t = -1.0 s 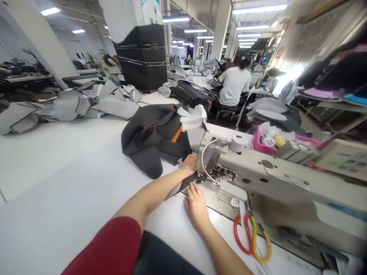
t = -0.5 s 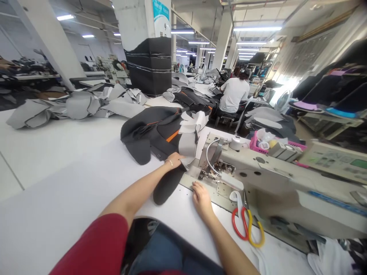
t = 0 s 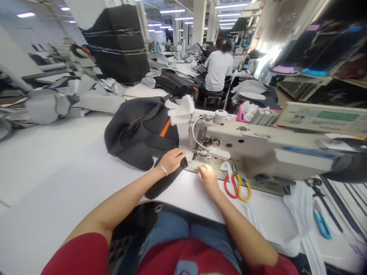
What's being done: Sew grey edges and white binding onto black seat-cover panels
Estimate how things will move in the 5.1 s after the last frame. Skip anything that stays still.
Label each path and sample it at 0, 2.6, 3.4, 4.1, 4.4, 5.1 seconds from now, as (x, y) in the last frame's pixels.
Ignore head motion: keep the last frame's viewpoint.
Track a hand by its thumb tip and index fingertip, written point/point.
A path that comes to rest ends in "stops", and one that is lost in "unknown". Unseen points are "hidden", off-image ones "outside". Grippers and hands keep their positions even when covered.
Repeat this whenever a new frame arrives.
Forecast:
black and grey seat cover with orange trim: (148, 136) (120, 179) (128, 170) (138, 166) (138, 164) (139, 159)
right hand: (202, 171)/(198, 170) (184, 166)/(181, 168) (189, 173)/(187, 177) (200, 165)/(198, 170) (197, 168)/(195, 171) (198, 169)/(196, 169)

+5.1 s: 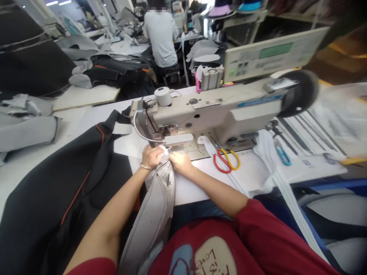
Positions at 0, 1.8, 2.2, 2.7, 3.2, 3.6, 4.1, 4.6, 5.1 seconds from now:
black and grey seat cover with orange trim: (100, 183) (95, 184) (95, 184) (95, 184) (102, 175) (105, 176) (104, 176) (105, 174) (101, 166)
white binding strip: (235, 182) (182, 219) (198, 191) (190, 187) (187, 181) (184, 182) (184, 183) (182, 181) (179, 183)
left hand: (161, 154)/(164, 154) (177, 173)/(172, 177) (193, 170)/(192, 175) (190, 170)/(189, 175) (172, 163)/(166, 159) (173, 159)/(172, 154) (174, 154)/(175, 156) (172, 162)/(167, 159) (160, 156)/(161, 158)

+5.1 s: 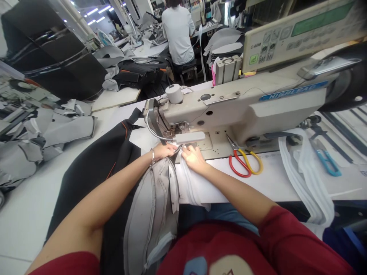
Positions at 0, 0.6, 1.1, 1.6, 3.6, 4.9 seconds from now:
black and grey seat cover with orange trim: (120, 160) (121, 170) (118, 176) (120, 174) (111, 167) (114, 161)
white binding strip: (191, 182) (189, 181) (190, 183) (190, 181) (190, 185) (180, 169)
left hand: (172, 154)/(173, 156) (176, 159)/(179, 158) (177, 159)/(179, 158) (177, 158)/(181, 152) (173, 163)/(178, 161) (164, 164)/(168, 156)
right hand: (184, 156)/(184, 157) (190, 154)/(188, 155) (185, 155)/(182, 151) (184, 155)/(180, 149) (184, 161)/(182, 162) (173, 193)/(170, 185)

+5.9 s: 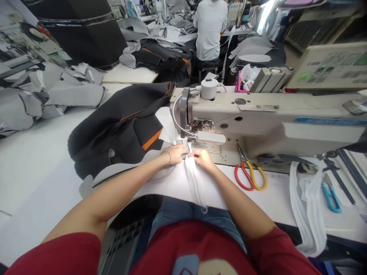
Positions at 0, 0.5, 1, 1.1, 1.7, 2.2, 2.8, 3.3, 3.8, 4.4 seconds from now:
black and grey seat cover with orange trim: (129, 136) (129, 137) (130, 133) (131, 133) (133, 133) (132, 131) (131, 133) (131, 132) (133, 131) (134, 130)
left hand: (180, 158)/(187, 156) (184, 161)/(187, 159) (187, 154)/(188, 151) (188, 152)/(189, 150) (183, 156)/(186, 153) (180, 161)/(186, 155) (183, 162)/(185, 156) (184, 159)/(187, 152) (183, 151)/(183, 152) (184, 158)/(185, 156)
right hand: (191, 158)/(189, 159) (191, 157)/(186, 155) (189, 151)/(186, 147) (189, 151)/(187, 146) (192, 159)/(189, 159) (192, 160)/(191, 161) (191, 157)/(187, 157) (190, 157)/(188, 156) (192, 153)/(190, 145) (193, 160)/(191, 161)

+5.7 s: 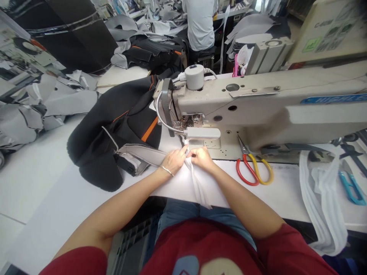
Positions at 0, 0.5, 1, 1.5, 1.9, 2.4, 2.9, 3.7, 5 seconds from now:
left hand: (183, 157)/(183, 159) (182, 158)/(184, 158) (183, 158)/(184, 158) (177, 155)/(182, 155) (186, 158)/(187, 157) (184, 156)/(185, 158) (184, 156)/(185, 154) (183, 150)/(186, 148) (184, 147)/(187, 147)
right hand: (191, 158)/(187, 159) (191, 158)/(187, 159) (190, 158)/(188, 159) (189, 158)/(187, 160) (189, 151)/(189, 149) (184, 151)/(183, 155) (184, 155)/(186, 160) (186, 149)/(186, 154) (188, 148)/(186, 152)

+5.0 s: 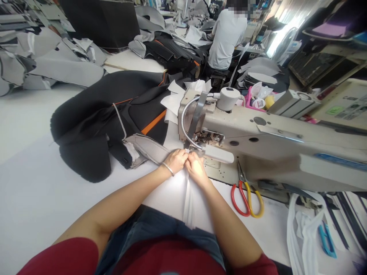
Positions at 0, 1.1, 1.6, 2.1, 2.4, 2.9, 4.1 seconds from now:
black and grey seat cover with orange trim: (126, 121) (125, 120) (124, 126) (124, 128) stops
left hand: (184, 157)/(186, 158) (181, 158)/(179, 159) (177, 172)/(185, 164) (178, 171)/(184, 165) (178, 170)/(181, 163) (181, 168)/(184, 157) (177, 174)/(183, 166)
right hand: (188, 160)/(185, 162) (194, 160)/(189, 155) (188, 169)/(185, 169) (190, 163)/(188, 160) (186, 162)/(184, 165) (187, 167)/(182, 165) unknown

